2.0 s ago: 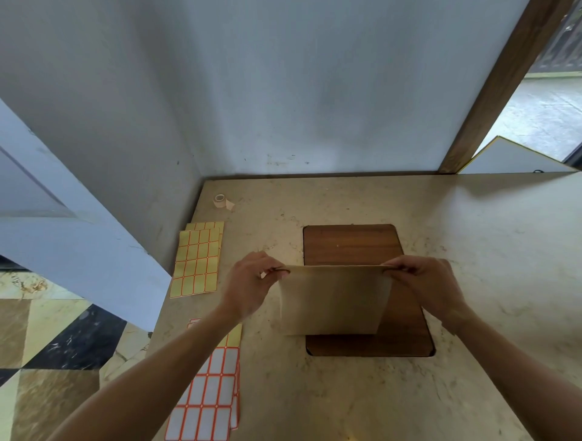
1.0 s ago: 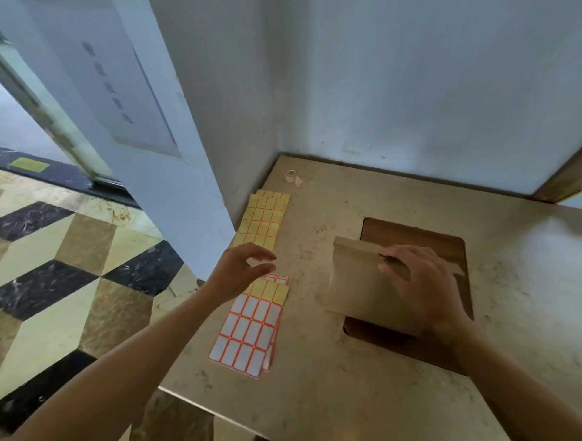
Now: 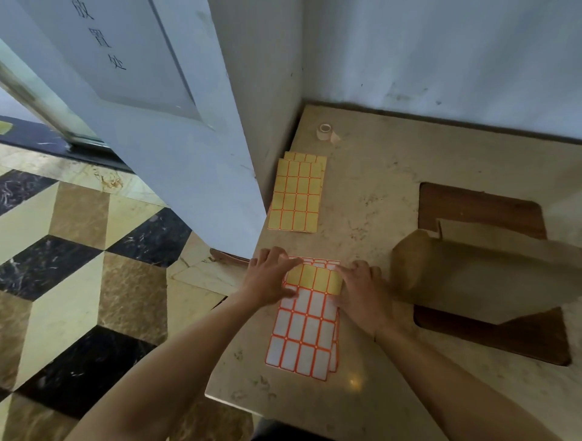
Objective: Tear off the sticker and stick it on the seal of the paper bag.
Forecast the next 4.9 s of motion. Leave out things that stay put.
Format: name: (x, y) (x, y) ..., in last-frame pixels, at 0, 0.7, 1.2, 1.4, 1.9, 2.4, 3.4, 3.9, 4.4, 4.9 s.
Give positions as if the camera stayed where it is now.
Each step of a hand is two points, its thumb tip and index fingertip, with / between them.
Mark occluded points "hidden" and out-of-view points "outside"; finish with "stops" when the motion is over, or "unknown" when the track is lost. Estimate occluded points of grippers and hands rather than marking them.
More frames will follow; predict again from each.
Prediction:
sheet of red-bordered white labels with one peeled yellow row: (306, 320) (305, 324) (325, 279) (325, 288) (333, 303) (339, 322) (351, 328) (346, 327) (343, 307) (333, 311)
small white sticker: hidden hidden hidden hidden hidden hidden (337, 281) (335, 278) (319, 257) (293, 249)
left hand: (297, 294)/(300, 258) (304, 284)/(306, 270) (295, 243)/(294, 241) (294, 250)/(292, 246) (300, 262)/(293, 241) (342, 283)/(338, 269) (337, 279)/(341, 276) (332, 273)/(337, 274) (309, 248)/(310, 258) (285, 242)/(286, 246)
right hand: (329, 294)/(338, 265) (326, 287)/(330, 275) (352, 271)/(348, 268) (350, 271)/(347, 270) (349, 286)/(350, 283) (349, 285)/(345, 282) (346, 282)/(341, 284) (344, 283)/(340, 281) (349, 276)/(345, 268) (345, 288)/(342, 278)

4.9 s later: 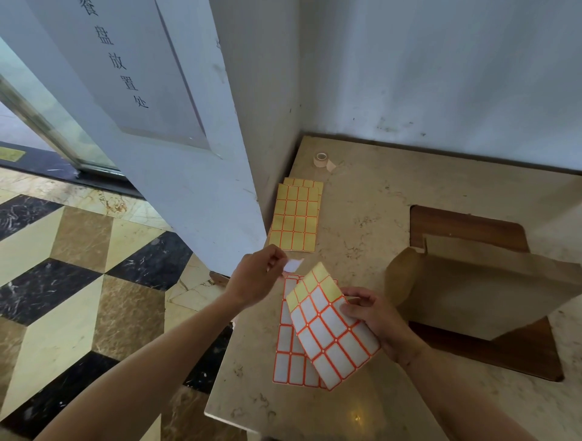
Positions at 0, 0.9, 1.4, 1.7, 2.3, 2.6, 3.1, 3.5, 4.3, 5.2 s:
brown paper bag: (484, 286) (484, 286) (468, 291) (460, 293) (461, 296) (463, 296) (461, 296) (460, 296) (463, 302) (468, 303)
sheet of red-bordered white labels with one peeled yellow row: (330, 326) (323, 343) stops
small white sticker: (292, 266) (384, 237) (478, 218) (493, 231) hidden hidden hidden hidden (489, 278) (488, 278)
left hand: (284, 259)/(285, 262) (377, 232)/(379, 234) (469, 211)/(466, 213) (491, 227)/(481, 228) (497, 265)/(498, 260) (498, 262)/(497, 259) (494, 264)/(488, 266) (485, 265)/(485, 268) (472, 292)/(492, 276) (476, 284)/(485, 279)
right hand: (342, 303)/(339, 293) (445, 302)/(441, 293) (507, 278)/(500, 257) (500, 291)/(497, 278) (502, 288)/(509, 281) (499, 280)/(502, 255) (498, 280)/(493, 270) (498, 280)/(493, 272) (503, 296)/(497, 284) (509, 302)/(493, 280)

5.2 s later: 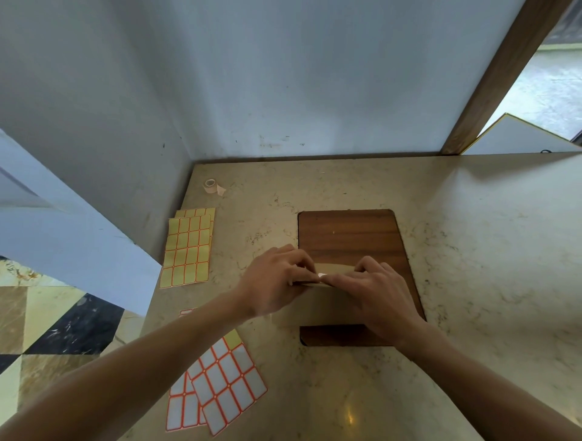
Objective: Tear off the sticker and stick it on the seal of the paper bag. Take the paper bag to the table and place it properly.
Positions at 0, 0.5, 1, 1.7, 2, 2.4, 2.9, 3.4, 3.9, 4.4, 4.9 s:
brown paper bag: (323, 300) (323, 300) (326, 296) (326, 297) (310, 308) outside hidden hidden hidden hidden hidden
left hand: (312, 284)/(321, 277) (305, 282)/(309, 276) (270, 267)/(273, 262) (255, 258)/(261, 254) (210, 280)/(216, 280) outside unknown
right hand: (343, 293)/(324, 277) (346, 283)/(340, 276) (379, 279)/(377, 270) (388, 263)/(385, 253) (367, 250)/(369, 243) (244, 335)/(238, 318) unknown

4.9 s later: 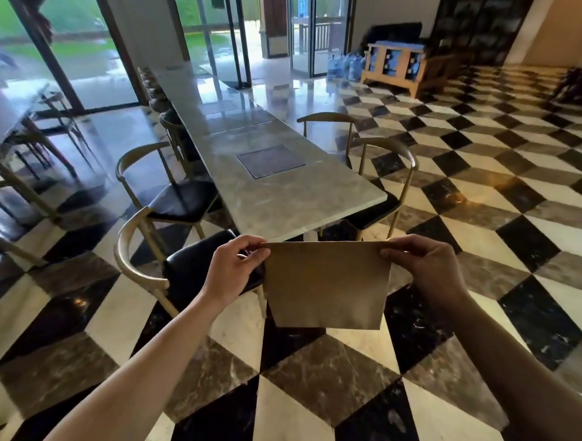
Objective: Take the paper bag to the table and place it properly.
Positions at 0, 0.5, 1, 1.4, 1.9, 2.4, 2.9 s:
brown paper bag: (326, 285) (312, 208) (299, 170) (301, 155) (299, 157) (296, 163) (295, 163)
left hand: (268, 248)/(271, 242) (272, 191)/(274, 185) (269, 159)/(270, 153) (273, 151)/(273, 146) (273, 156)/(272, 152) (271, 164)/(271, 160) (272, 164)/(271, 159)
right hand: (383, 248)/(381, 241) (348, 184)/(349, 177) (327, 151)/(325, 146) (322, 139)/(321, 136) (315, 145)/(314, 140) (311, 153)/(310, 149) (311, 153)/(309, 148)

